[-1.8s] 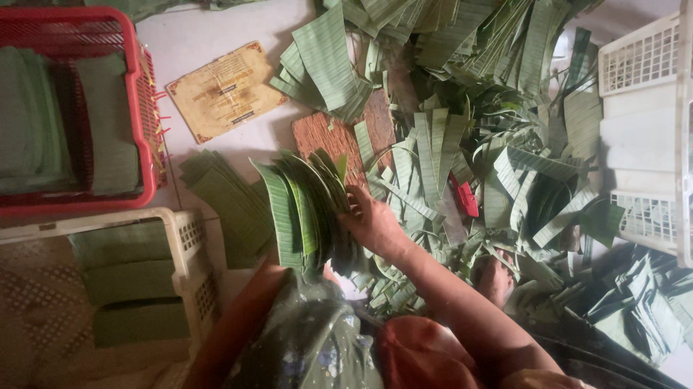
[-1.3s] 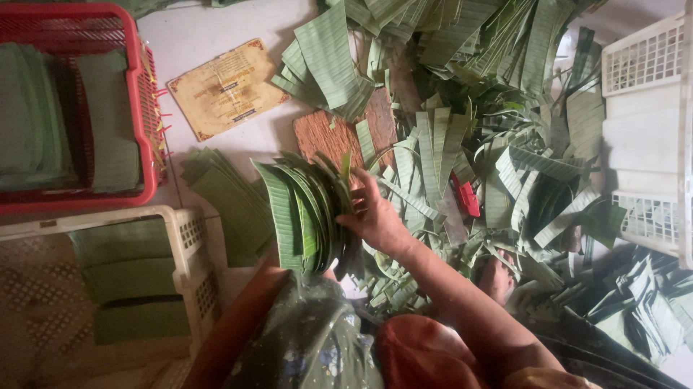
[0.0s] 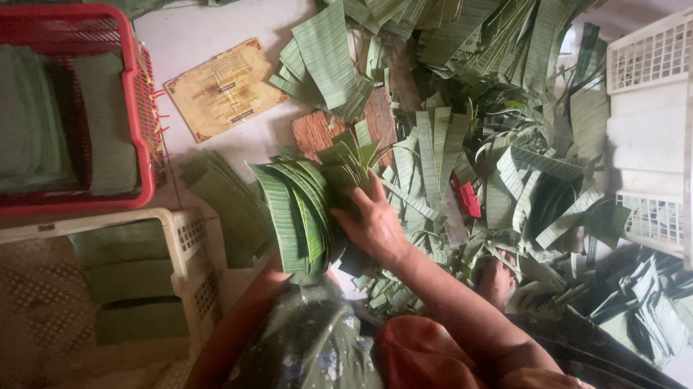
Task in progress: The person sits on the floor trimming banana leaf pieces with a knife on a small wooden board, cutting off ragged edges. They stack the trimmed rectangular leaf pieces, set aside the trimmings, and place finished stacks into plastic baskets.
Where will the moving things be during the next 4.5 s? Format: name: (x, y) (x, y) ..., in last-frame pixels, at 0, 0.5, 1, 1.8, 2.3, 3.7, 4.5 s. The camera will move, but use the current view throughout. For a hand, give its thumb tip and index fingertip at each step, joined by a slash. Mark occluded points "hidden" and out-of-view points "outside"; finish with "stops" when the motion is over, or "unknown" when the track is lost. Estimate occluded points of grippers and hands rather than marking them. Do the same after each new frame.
stack of banana leaf pieces: (314, 211) (312, 205) (320, 210) (307, 201) (306, 201) (315, 196) (312, 197)
left hand: (297, 209)/(321, 191) (297, 204)/(321, 189) (298, 207)/(321, 194) (300, 204)/(322, 194) (301, 205)/(321, 197) (309, 206)/(330, 204) (308, 210)/(328, 210)
right hand: (341, 213)/(343, 188) (352, 208)/(350, 199) (392, 191)/(422, 152) (340, 214)/(339, 189) (331, 208)/(340, 191) (338, 212)/(338, 181) (314, 219)/(331, 198)

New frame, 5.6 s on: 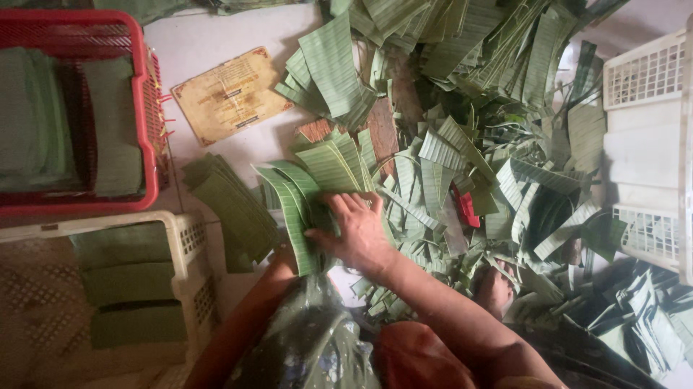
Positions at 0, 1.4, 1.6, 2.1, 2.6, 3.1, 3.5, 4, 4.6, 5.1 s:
stack of banana leaf pieces: (316, 197) (323, 180) (326, 181) (335, 173) (340, 177) (340, 184) (340, 188) (338, 186) (340, 189) (347, 189)
left hand: (305, 211)/(325, 214) (320, 190)/(329, 181) (326, 193)/(330, 177) (339, 194)/(329, 167) (344, 199)/(346, 181) (327, 200)/(305, 167) (311, 199)/(308, 186) (348, 231)/(306, 159) (334, 202)/(323, 168) (328, 195)/(323, 184)
right hand: (310, 233)/(323, 197) (332, 214)/(359, 164) (343, 213)/(360, 164) (349, 209)/(365, 160) (350, 207)/(372, 152) (373, 194)/(373, 147) (372, 201)/(365, 176) (374, 193)/(359, 167) (368, 191)/(353, 170) (380, 204)/(376, 171)

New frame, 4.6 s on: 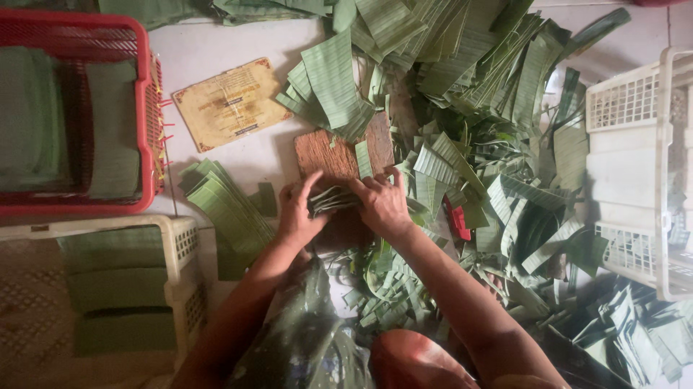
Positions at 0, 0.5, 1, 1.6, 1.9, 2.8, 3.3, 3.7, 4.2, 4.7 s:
red utility knife: (457, 220) (457, 220) (457, 220) (457, 220) (457, 220) (457, 220) (457, 220) (457, 220) (457, 220) (459, 197)
metal ruler: (443, 238) (443, 238) (443, 238) (443, 238) (443, 238) (443, 238) (438, 177) (380, 191) (347, 206) (364, 228)
left hand: (330, 212)/(321, 178) (324, 204)/(319, 194) (326, 206)/(327, 193) (316, 188)/(304, 158) (317, 175)/(311, 143) (337, 207)/(321, 175) (335, 210)/(326, 180) (341, 210)/(332, 187) (344, 216)/(330, 172) (349, 220)/(323, 175)
right hand: (364, 202)/(350, 180) (376, 215)/(372, 183) (382, 215)/(382, 198) (364, 237)/(367, 214) (355, 231)/(352, 216) (454, 217)/(459, 219) (460, 218)/(469, 202) (407, 239)/(400, 244) (379, 250)/(377, 256) (436, 215)/(450, 209)

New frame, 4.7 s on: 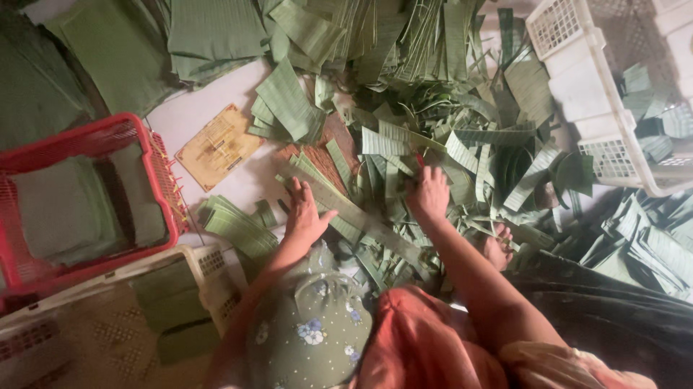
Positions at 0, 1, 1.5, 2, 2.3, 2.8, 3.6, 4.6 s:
red utility knife: (420, 162) (393, 226) (342, 186) (317, 174) (321, 180) (383, 235) (311, 170) (325, 177)
metal ruler: (352, 214) (336, 210) (344, 215) (351, 226) (350, 227) (343, 215) stops
right hand: (406, 184)/(418, 174) (383, 237)/(388, 232) (342, 200)/(350, 189) (311, 184)/(315, 178) (321, 191)/(325, 182) (384, 247)/(394, 240) (318, 191)/(307, 175) (330, 190)/(335, 180)

